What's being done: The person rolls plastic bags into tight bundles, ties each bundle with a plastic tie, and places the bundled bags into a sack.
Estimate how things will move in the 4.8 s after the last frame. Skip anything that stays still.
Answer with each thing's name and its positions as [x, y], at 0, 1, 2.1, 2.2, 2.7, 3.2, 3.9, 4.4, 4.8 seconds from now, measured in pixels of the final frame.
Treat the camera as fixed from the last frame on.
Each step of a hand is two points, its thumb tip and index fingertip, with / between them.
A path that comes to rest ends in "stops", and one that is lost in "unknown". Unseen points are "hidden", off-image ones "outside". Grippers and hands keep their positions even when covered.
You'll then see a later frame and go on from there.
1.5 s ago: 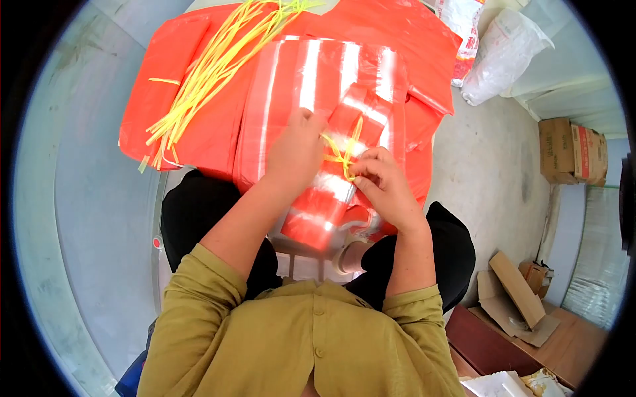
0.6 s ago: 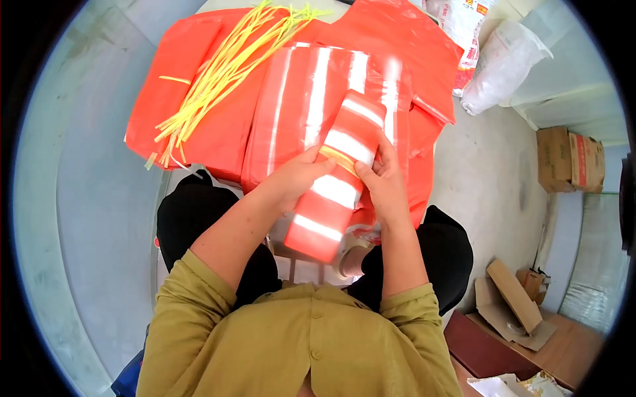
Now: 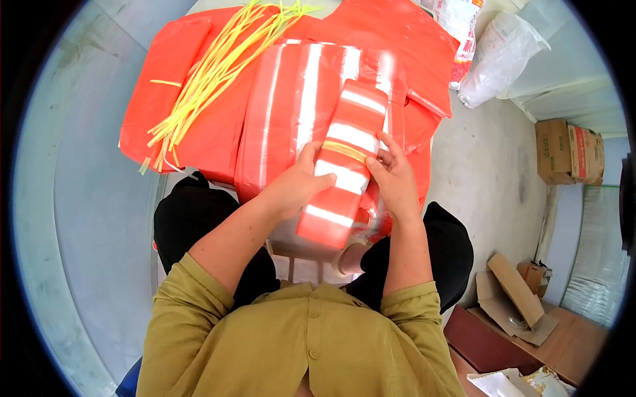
red and white striped bag bundle with yellow tie: [344, 164] [365, 183] [417, 264] [410, 260] [422, 261] [419, 253] [428, 264] hidden hidden
left hand: [337, 175]/[330, 147] [355, 223]/[341, 169] [323, 160]/[332, 130] [324, 160]/[333, 131] unknown
right hand: [369, 157]/[377, 135] [364, 195]/[379, 160] [401, 276]/[414, 269] [392, 275]/[406, 266] [396, 277]/[410, 268] [399, 251]/[416, 241] [402, 267]/[413, 263] [417, 272]/[423, 271] [432, 269]/[431, 262]

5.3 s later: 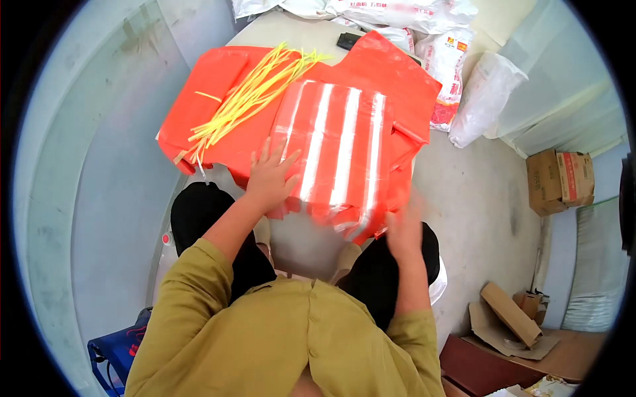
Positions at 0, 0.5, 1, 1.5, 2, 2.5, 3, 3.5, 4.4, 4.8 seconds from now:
left hand: [297, 178]/[297, 152] [301, 158]/[303, 132] [295, 154]/[296, 131] [257, 157]/[256, 148] [259, 192]/[250, 174] [259, 201]/[252, 179] [272, 177]/[274, 164] [302, 193]/[311, 186] [313, 179]/[318, 183] [314, 199]/[322, 190]
right hand: [392, 212]/[400, 191] [350, 179]/[357, 159] [324, 197]/[328, 192] [332, 182]/[340, 184] [322, 197]/[324, 191] [268, 229]/[256, 217] [319, 175]/[325, 161] [331, 187]/[335, 176] [382, 186]/[390, 175] [372, 237]/[382, 216]

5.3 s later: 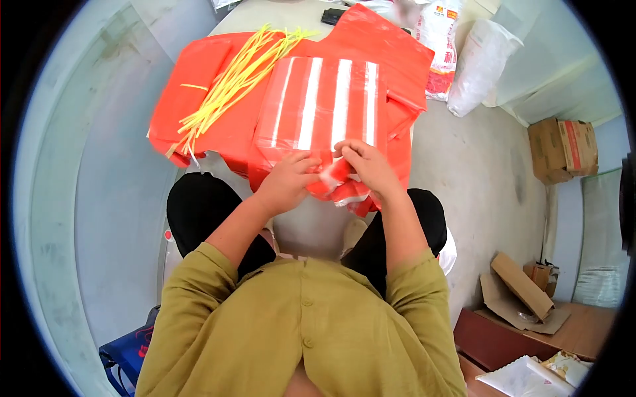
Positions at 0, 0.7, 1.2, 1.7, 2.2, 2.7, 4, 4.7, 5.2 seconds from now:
red and white striped plastic bags: [322, 117] [321, 114] [323, 114] [323, 113] [319, 124] [322, 127] [327, 149] [325, 144] [323, 139]
left hand: [306, 186]/[322, 176] [309, 181]/[322, 172] [316, 163]/[313, 151] [304, 167]/[314, 151] [277, 161]/[274, 154] [277, 138]/[269, 132] [270, 133]/[267, 133] [278, 140]/[270, 125] [285, 164]/[301, 139]
right hand: [344, 152]/[336, 147] [330, 158]/[326, 148] [331, 178]/[325, 163] [338, 173]/[327, 156] [340, 157]/[342, 158] [354, 148]/[358, 140] [389, 148]/[389, 146] [380, 157]/[384, 140] [361, 172]/[354, 141]

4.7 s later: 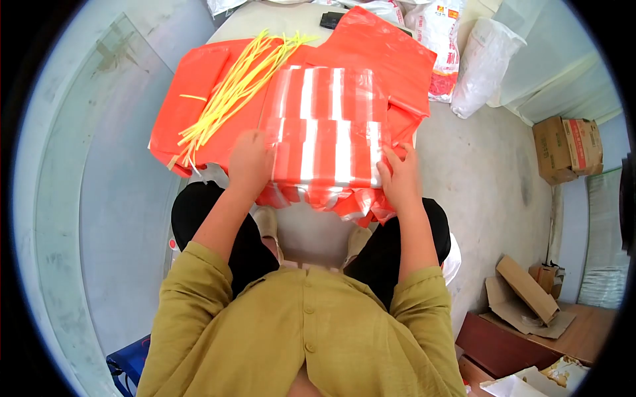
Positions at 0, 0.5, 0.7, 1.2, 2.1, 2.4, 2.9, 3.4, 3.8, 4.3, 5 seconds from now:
red and white striped plastic bags: [325, 155] [323, 150] [324, 147] [326, 142] [327, 166] [333, 159] [340, 146] [338, 150] [325, 156] [323, 165] [330, 164]
left hand: [277, 152]/[269, 136] [285, 176]/[300, 150] [284, 174]/[298, 153] [295, 156]/[311, 131] [300, 182]/[300, 149] [313, 176]/[326, 143] [306, 175]/[326, 155] [308, 179]/[321, 156] [282, 180]/[282, 163] [300, 201]/[296, 182] [243, 152]/[234, 133]
right hand: [381, 167]/[385, 149] [363, 183]/[355, 151] [365, 176]/[357, 157] [355, 156]/[346, 135] [348, 181]/[344, 170] [328, 185]/[325, 174] [372, 129]/[379, 113] [342, 148]/[356, 120] [348, 144]/[357, 123] [336, 170]/[351, 144] [318, 182]/[347, 145]

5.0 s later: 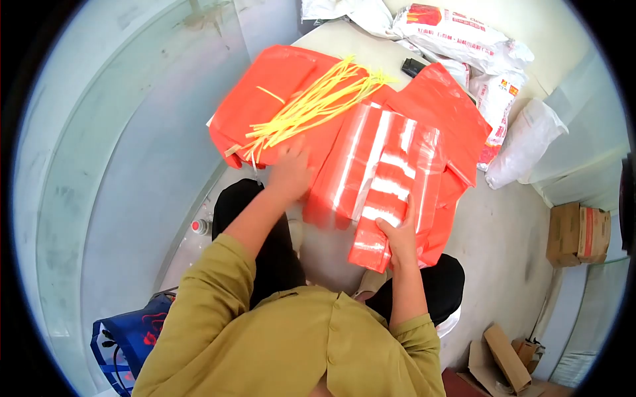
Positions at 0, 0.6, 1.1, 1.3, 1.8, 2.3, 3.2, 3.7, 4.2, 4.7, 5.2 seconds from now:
red and white striped plastic bags: [386, 206] [388, 200] [392, 201] [394, 197] [391, 195] [391, 195] [398, 196] [398, 196] [393, 197] [391, 198] [403, 208]
yellow plastic tie: hidden [369, 167] [374, 170] [379, 167] [371, 178] [415, 209] [410, 182] [407, 188] [402, 182] [397, 188] [400, 189]
left hand: [312, 169]/[308, 148] [354, 196]/[356, 205] [379, 218]/[373, 191] [381, 219]/[374, 177] [369, 188]/[371, 176] [368, 173]/[370, 170] [404, 182]/[415, 176] [402, 188]/[404, 185] [390, 170]/[386, 168] [373, 178]/[369, 179] [392, 181]/[387, 183]
right hand: [377, 221]/[407, 195] [388, 204]/[409, 190] [396, 212]/[413, 195] [414, 221]/[420, 204] [422, 220]/[423, 209] [430, 224]/[430, 218] [409, 188]/[406, 189] [413, 194]/[413, 184] [411, 192]/[413, 193] [415, 183]/[406, 197] [401, 196]/[405, 203]

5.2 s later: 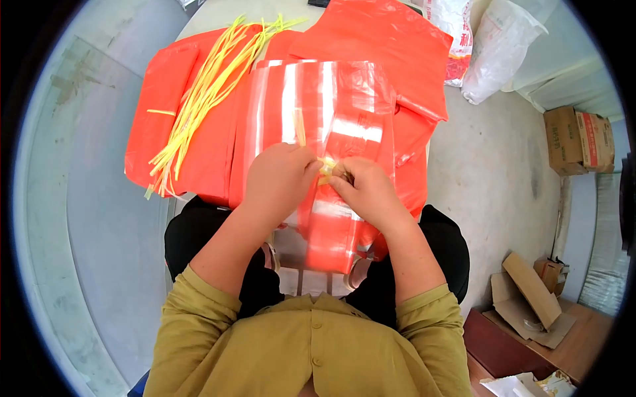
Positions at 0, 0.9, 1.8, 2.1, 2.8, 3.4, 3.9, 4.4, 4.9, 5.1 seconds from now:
red and white striped plastic bags: [345, 187] [345, 189] [344, 191] [344, 192] [326, 188] [526, 252] [461, 282] [421, 268] stops
yellow plastic tie: [327, 169] [343, 170] [336, 176] [339, 179] [327, 175] [537, 244] [466, 282] [415, 273] hidden hidden
left hand: [311, 163]/[307, 166] [337, 174]/[332, 177] [315, 155]/[312, 147] [323, 195]/[321, 185] [316, 178]/[322, 176] [325, 177]/[327, 141] unknown
right hand: [331, 178]/[342, 184] [344, 175]/[341, 161] [352, 194]/[352, 179] [362, 194]/[373, 168] [339, 205]/[355, 161] [524, 277]/[544, 242] [456, 293]/[474, 280] [405, 279]/[421, 273] [409, 259]/[428, 247] [408, 259]/[427, 247]

